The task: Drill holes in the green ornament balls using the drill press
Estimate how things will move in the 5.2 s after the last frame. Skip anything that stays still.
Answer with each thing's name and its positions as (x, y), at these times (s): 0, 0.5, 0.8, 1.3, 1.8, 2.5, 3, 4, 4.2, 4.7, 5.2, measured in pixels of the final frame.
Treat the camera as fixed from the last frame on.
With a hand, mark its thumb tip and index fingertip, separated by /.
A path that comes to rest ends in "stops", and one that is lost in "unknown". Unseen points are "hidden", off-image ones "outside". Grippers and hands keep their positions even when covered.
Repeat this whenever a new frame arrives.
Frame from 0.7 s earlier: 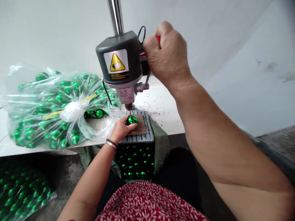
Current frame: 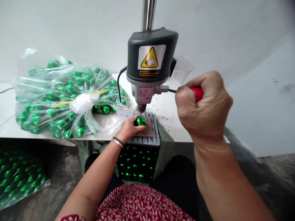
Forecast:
drill press lever with red knob: (195, 94) (190, 105) (185, 111) (193, 99) (203, 63) (202, 62) (201, 61) (201, 61) (201, 67) (195, 96) (186, 110)
green ornament ball: (141, 122) (141, 122) (141, 122) (140, 123) (142, 153) hidden hidden hidden hidden hidden hidden
green ornament ball: (106, 110) (106, 110) (106, 110) (106, 110) (106, 110) (111, 113) (130, 124) (140, 122) stops
left hand: (144, 127)/(142, 118) (144, 128)/(141, 118) (144, 128)/(142, 119) (144, 128)/(141, 119) (123, 125)/(124, 119) (115, 115)/(113, 108) (135, 129)/(130, 118) (145, 127)/(142, 117) stops
right hand: (185, 88)/(186, 92) (180, 98)/(180, 101) (176, 106)/(177, 107) (180, 91)/(181, 95) (187, 57)/(188, 66) (186, 54)/(189, 65) (183, 56)/(191, 64) (183, 54)/(195, 62) (185, 60)/(194, 68) (182, 90)/(185, 95) (176, 103)/(178, 106)

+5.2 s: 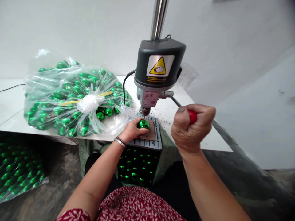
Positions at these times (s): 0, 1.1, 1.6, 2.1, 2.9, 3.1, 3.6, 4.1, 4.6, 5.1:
drill press lever with red knob: (191, 116) (208, 74) (209, 74) (208, 74) (208, 76) (208, 77) (205, 94) (198, 107) (192, 116) (208, 80)
green ornament ball: hidden hidden (121, 118) (134, 123) (144, 126) (143, 125) (143, 125) (143, 125) (143, 125) (143, 131)
left hand: (148, 131)/(146, 121) (104, 116)/(104, 112) (119, 115)/(121, 111) (138, 127)/(135, 117) (148, 130)/(147, 120) (148, 129)/(146, 120) (147, 129)/(145, 122) (147, 130)/(145, 123) (147, 130)/(145, 123) (144, 141)/(145, 127)
right hand: (181, 109)/(182, 111) (193, 66)/(191, 73) (193, 65)/(197, 74) (190, 65)/(199, 74) (191, 67)/(199, 76) (190, 70)/(198, 78) (192, 86)/(195, 93) (187, 100)/(189, 105) (181, 112)/(180, 114) (193, 70)/(195, 80)

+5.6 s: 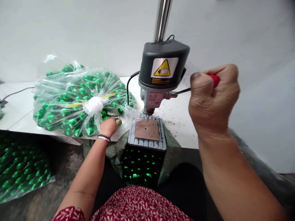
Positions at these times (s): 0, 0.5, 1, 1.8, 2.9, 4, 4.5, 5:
drill press lever with red knob: (213, 81) (213, 81) (212, 82) (213, 83) (202, 109) (213, 77) stops
green ornament ball: (118, 122) (133, 121) (143, 123) (147, 126) (147, 126) (147, 135) hidden hidden
green ornament ball: hidden (114, 123) (114, 123) (114, 123) (114, 123) (114, 123) (115, 123) (130, 121)
left hand: (120, 120)/(116, 121) (135, 123)/(133, 115) (147, 126)/(143, 118) (150, 130)/(148, 121) (149, 130)/(147, 121) (143, 143)/(147, 131) (115, 126)/(114, 119) (129, 121)/(128, 112)
right hand: (196, 70)/(198, 80) (196, 74)/(201, 81) (198, 72)/(201, 81) (197, 73)/(200, 81) (191, 101)/(192, 106) (197, 66)/(202, 78) (196, 68)/(200, 79) (198, 66)/(200, 79)

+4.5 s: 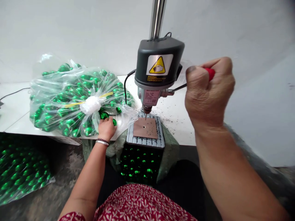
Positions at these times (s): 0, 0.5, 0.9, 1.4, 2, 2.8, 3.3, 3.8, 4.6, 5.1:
drill press lever with red knob: (209, 74) (209, 74) (207, 76) (207, 76) (207, 77) (207, 81) (203, 95) (196, 107) (207, 73) (207, 72)
green ornament ball: (113, 123) (128, 120) (140, 126) (140, 121) (145, 124) (145, 124) (145, 124) (145, 124) (144, 126) (137, 169)
green ornament ball: (104, 116) (104, 116) (104, 116) (104, 116) (104, 116) (104, 116) (104, 116) (104, 116) (104, 116) (112, 117)
left hand: (114, 125)/(112, 118) (127, 120)/(126, 111) (145, 132)/(142, 120) (143, 122)/(142, 118) (148, 130)/(146, 119) (148, 128)/(147, 120) (148, 129)/(146, 119) (148, 129)/(147, 121) (147, 132)/(146, 121) (107, 117)/(110, 113)
right hand: (191, 65)/(195, 76) (192, 63)/(195, 76) (191, 67)/(196, 76) (193, 66)/(192, 75) (193, 67)/(193, 77) (192, 73)/(196, 81) (188, 89)/(194, 95) (186, 100)/(187, 104) (188, 70)/(192, 77) (189, 66)/(196, 75)

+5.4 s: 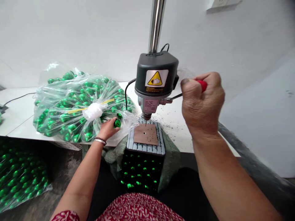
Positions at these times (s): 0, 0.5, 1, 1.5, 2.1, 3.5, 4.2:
drill press lever with red knob: (201, 85) (200, 86) (200, 88) (201, 91) (199, 100) (192, 120) (202, 78)
green ornament ball: (117, 123) (138, 133) (144, 130) (145, 129) (145, 130) (145, 130) (142, 141)
left hand: (118, 128)/(117, 119) (140, 138)/(138, 128) (143, 136)/(145, 124) (149, 134)/(146, 123) (150, 136)/(147, 124) (149, 136)/(147, 126) (146, 152)/(148, 135)
right hand: (185, 80)/(190, 87) (185, 80)/(192, 87) (184, 80)/(190, 88) (187, 83)/(189, 90) (184, 93)/(189, 98) (178, 116)/(181, 118) (184, 75)/(186, 81)

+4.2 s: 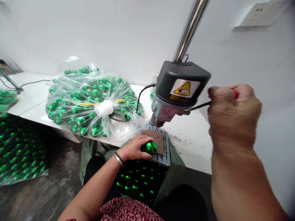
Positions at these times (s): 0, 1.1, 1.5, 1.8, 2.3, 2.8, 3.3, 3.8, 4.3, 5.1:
drill press lever with red knob: (234, 95) (234, 96) (234, 96) (234, 95) (235, 95) (238, 95) (237, 95) (233, 80) (233, 81) (234, 83)
green ornament ball: hidden hidden (123, 119) (141, 136) (135, 121) (142, 133) (146, 135) (147, 132) (150, 134) (152, 136)
left hand: (151, 159)/(155, 142) (115, 105)/(111, 105) (127, 122)/(122, 112) (137, 129)/(139, 129) (140, 121)/(139, 119) (146, 135)/(143, 125) (149, 139)/(148, 131) (151, 135)/(150, 130) (152, 140)/(150, 128) (156, 142)/(153, 130)
right hand: (213, 89)/(213, 95) (215, 87)/(215, 96) (214, 87)/(214, 95) (216, 86)/(217, 96) (217, 86)/(220, 97) (222, 84)/(221, 98) (222, 84)/(225, 98) (218, 71)/(223, 87) (219, 72)/(227, 87) (216, 74)/(219, 91)

